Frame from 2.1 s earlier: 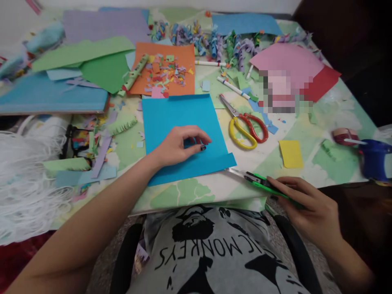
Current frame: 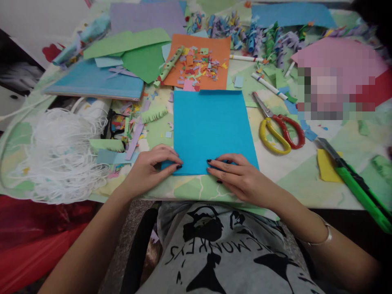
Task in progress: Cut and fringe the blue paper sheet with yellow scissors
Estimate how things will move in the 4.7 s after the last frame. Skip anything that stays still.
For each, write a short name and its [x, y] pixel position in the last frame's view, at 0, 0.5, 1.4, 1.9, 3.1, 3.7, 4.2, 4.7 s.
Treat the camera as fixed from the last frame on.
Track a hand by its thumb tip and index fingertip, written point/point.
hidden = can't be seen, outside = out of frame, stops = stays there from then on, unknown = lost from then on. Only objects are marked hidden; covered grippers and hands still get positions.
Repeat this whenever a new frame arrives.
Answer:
green utility knife: [354, 183] [354, 183] [354, 183] [354, 183] [354, 183] [354, 183] [351, 176] [326, 210]
small blue paper strip: [184, 168] [185, 168] [185, 169] [185, 169] [185, 169] [185, 170] [190, 170] [193, 170]
left hand: [180, 165]/[183, 166] [178, 167]/[183, 165] [179, 166]/[187, 161] [211, 196]/[211, 175] [218, 201]/[212, 175] [215, 203]/[213, 180] [195, 174]/[196, 163] [185, 173]/[199, 168]
right hand: [221, 179]/[206, 171] [221, 180]/[208, 171] [221, 179]/[207, 171] [222, 172]/[209, 171] [214, 160]/[214, 161] [225, 152]/[223, 153] [348, 187]/[354, 180] [311, 222]/[316, 196]

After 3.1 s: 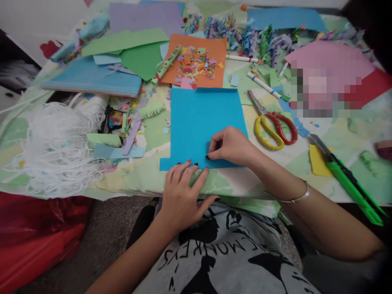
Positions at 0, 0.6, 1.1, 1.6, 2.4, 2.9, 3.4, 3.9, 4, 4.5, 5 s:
green utility knife: [344, 177] [344, 177] [342, 170] [318, 200] [239, 210] [229, 212] [227, 214] [226, 212] [226, 211] [227, 210] [224, 207]
left hand: [214, 195]/[208, 170] [211, 196]/[209, 173] [192, 168]/[192, 158] [181, 166]/[195, 162] [187, 168]/[198, 164] [195, 190]/[204, 171] [195, 197]/[203, 172] [196, 195]/[206, 166] [196, 196]/[207, 166] [194, 196]/[203, 172] [194, 196]/[203, 170]
right hand: [210, 155]/[211, 156] [220, 147]/[218, 148] [339, 181]/[344, 175] [303, 213]/[307, 188] [244, 218]/[234, 192] [235, 226]/[227, 197] [233, 226]/[238, 200] [232, 229]/[230, 199] [229, 228]/[228, 198] [229, 228]/[225, 200] [227, 223]/[224, 196]

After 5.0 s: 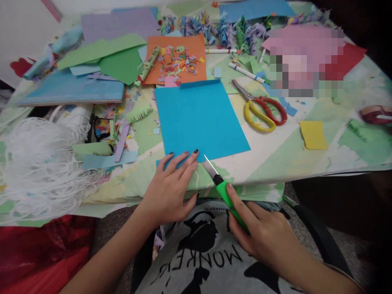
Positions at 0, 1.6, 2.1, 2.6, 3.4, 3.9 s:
green utility knife: [227, 194] [346, 130] [344, 124] [342, 118] stops
small blue paper strip: [178, 160] [185, 167] [179, 154] [218, 97] [237, 69] [265, 48]
decorated green paper stick: [149, 65] [149, 65] [149, 65] [149, 65] [153, 67] [194, 98]
large bright blue paper sheet: [198, 118] [202, 126] stops
left hand: [195, 192]/[200, 164] [183, 168]/[184, 151] [176, 153]/[178, 153] [215, 97]/[213, 101] [139, 72]/[134, 70] [172, 106]/[170, 101]
right hand: [232, 211]/[226, 186] [344, 146]/[349, 131] [320, 111]/[309, 100] [234, 85]/[229, 87] [260, 61]/[258, 61] [297, 39]/[290, 41]

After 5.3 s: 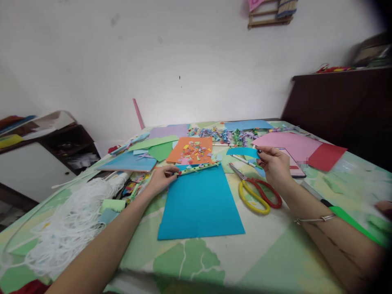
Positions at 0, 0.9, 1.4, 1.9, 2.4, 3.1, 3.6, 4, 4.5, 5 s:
small blue paper strip: [243, 152] [240, 155] [241, 154] [241, 154] [240, 154] [207, 187] [200, 190] [195, 189] [190, 180] [191, 183]
scissors with yellow and red handles: [252, 187] [252, 187] [252, 187] [252, 187] [252, 187] [252, 187] [250, 188] [261, 174] [242, 183] [233, 193]
left hand: [177, 176]/[180, 172] [175, 173]/[177, 170] [175, 174]/[179, 169] [173, 171]/[176, 167] [175, 172]/[176, 168] [211, 184]/[212, 176] [208, 179]/[204, 180] [205, 175]/[201, 178] [197, 167]/[194, 173] [198, 171]/[192, 175]
right hand: [257, 153]/[259, 149] [254, 155]/[255, 151] [255, 155]/[256, 150] [255, 155]/[256, 151] [254, 155]/[256, 151] [222, 179]/[221, 178] [251, 194]/[254, 182] [254, 171]/[256, 170] [234, 186]/[232, 190] [223, 204]/[227, 202]

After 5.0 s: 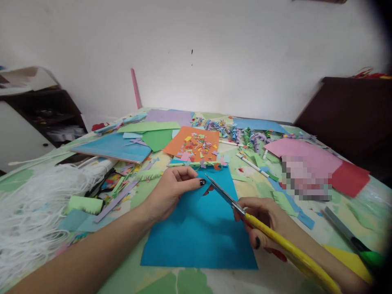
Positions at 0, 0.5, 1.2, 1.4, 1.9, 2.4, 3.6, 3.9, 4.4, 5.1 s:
scissors with yellow and red handles: [260, 227] [256, 224] [255, 224] [255, 224] [257, 219] [256, 225] stops
right hand: [247, 245]/[240, 227] [245, 243]/[238, 225] [236, 245]/[238, 224] [236, 241]/[238, 223] [238, 234]/[238, 219] [238, 252]/[238, 224] [241, 241]/[238, 225] [237, 241]/[238, 224] [243, 255]/[239, 225] [238, 243]/[238, 226]

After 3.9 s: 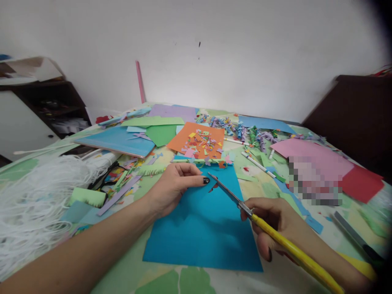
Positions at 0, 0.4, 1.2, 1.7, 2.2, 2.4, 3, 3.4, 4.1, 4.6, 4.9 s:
right hand: [246, 244]/[245, 225] [253, 259]/[246, 226] [248, 246]/[245, 227] [243, 250]/[247, 228] [246, 254]/[247, 228] [250, 259]/[249, 230] [248, 252]/[248, 229] [244, 251]/[249, 229] [244, 250]/[247, 228] [244, 245]/[245, 227] [250, 251]/[246, 229]

